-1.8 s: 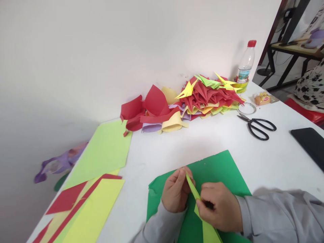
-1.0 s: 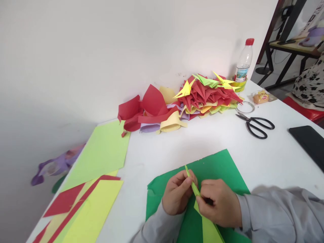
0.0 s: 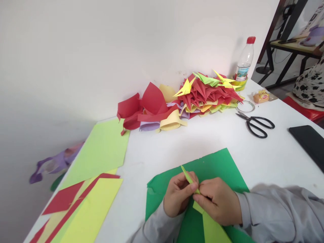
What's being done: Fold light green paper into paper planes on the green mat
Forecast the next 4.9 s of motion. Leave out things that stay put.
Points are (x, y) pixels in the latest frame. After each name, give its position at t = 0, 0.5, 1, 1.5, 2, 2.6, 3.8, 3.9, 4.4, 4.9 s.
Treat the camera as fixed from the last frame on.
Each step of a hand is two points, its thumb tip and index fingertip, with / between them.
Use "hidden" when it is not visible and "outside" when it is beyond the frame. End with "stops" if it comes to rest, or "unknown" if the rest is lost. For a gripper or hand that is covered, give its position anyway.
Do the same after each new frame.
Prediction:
left hand: (196, 184)/(194, 192) (190, 179)/(190, 183) (183, 170)/(184, 174) (182, 172)/(184, 178) (182, 171)/(184, 175) (183, 170)/(184, 172) (182, 169)/(183, 177) (182, 169)/(183, 176) (183, 167)/(188, 169) (185, 169)/(186, 175)

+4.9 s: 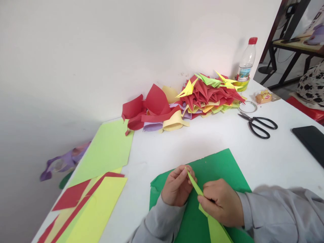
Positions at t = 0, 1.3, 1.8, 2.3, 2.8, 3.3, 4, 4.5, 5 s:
light green paper plane: (209, 216) (210, 213) (210, 214) (211, 215) (212, 210) (204, 206) (202, 215) (200, 219) (209, 207)
left hand: (188, 169)/(188, 174) (201, 187)/(198, 190) (198, 184)/(194, 183) (185, 169)/(184, 176) (191, 172)/(193, 181) (201, 180)/(204, 183) (210, 199)/(206, 203) (211, 197)/(207, 202) (202, 184)/(204, 185)
right hand: (199, 198)/(215, 208) (199, 195)/(215, 204) (197, 195)/(215, 202) (197, 198)/(217, 203) (195, 194)/(215, 198) (195, 184)/(214, 186) (200, 169)/(213, 181) (203, 161)/(216, 177) (195, 191)/(215, 192)

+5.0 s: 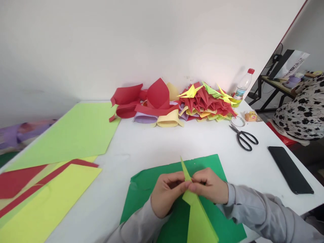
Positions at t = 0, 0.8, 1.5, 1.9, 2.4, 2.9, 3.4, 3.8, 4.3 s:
light green paper plane: (195, 205) (198, 206) (196, 212) (197, 210) (198, 209) (198, 217) (195, 220) (199, 221) (195, 225)
left hand: (192, 182)/(192, 185) (193, 191)/(192, 186) (195, 201)/(191, 195) (192, 185)/(191, 188) (192, 185)/(192, 188) (193, 188)/(191, 192) (191, 182)/(192, 191) (192, 181)/(190, 190) (191, 180)/(186, 189)
right hand: (186, 187)/(202, 193) (186, 195)/(205, 198) (184, 208)/(202, 204) (184, 200)/(204, 202) (185, 196)/(204, 204) (185, 199)/(203, 205) (182, 206)/(203, 206) (185, 197)/(204, 204) (181, 204)/(201, 205)

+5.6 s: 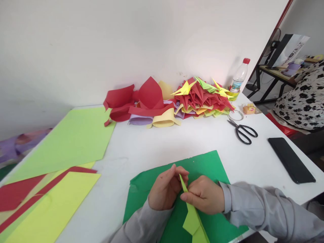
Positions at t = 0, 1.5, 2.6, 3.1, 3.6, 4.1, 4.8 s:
light green paper plane: (195, 225) (193, 209) (191, 204) (188, 196) (192, 204) (194, 203) (191, 198)
left hand: (178, 165)/(185, 174) (189, 182)/(184, 186) (189, 185)/(186, 185) (186, 185)/(185, 182) (189, 186)/(191, 187) (191, 189)/(194, 188) (191, 189)/(192, 186)
right hand: (180, 197)/(199, 201) (183, 198)/(201, 199) (184, 198)/(204, 199) (184, 200)/(205, 199) (183, 199)/(202, 199) (185, 197)/(205, 200) (186, 192)/(204, 196)

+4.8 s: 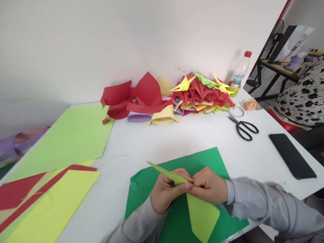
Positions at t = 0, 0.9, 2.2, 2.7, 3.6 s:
light green paper plane: (191, 195) (182, 183) (174, 173) (175, 162) (179, 157)
left hand: (192, 186)/(192, 184) (189, 179)/(182, 171) (175, 163)/(168, 163) (172, 162)/(168, 155) (163, 156)/(166, 149)
right hand: (186, 189)/(205, 193) (185, 193)/(204, 192) (189, 174)/(200, 185) (195, 158)/(196, 166) (206, 158)/(197, 150)

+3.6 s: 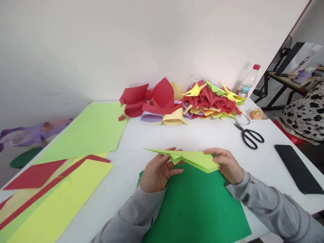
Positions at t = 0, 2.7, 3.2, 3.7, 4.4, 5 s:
light green paper plane: (187, 157) (213, 175) (206, 170) (196, 177) (199, 169) (200, 167)
left hand: (173, 154)/(176, 149) (189, 183)/(200, 174) (192, 176)/(198, 178) (186, 180)/(180, 194) (202, 180)/(203, 176) (213, 177)/(214, 181)

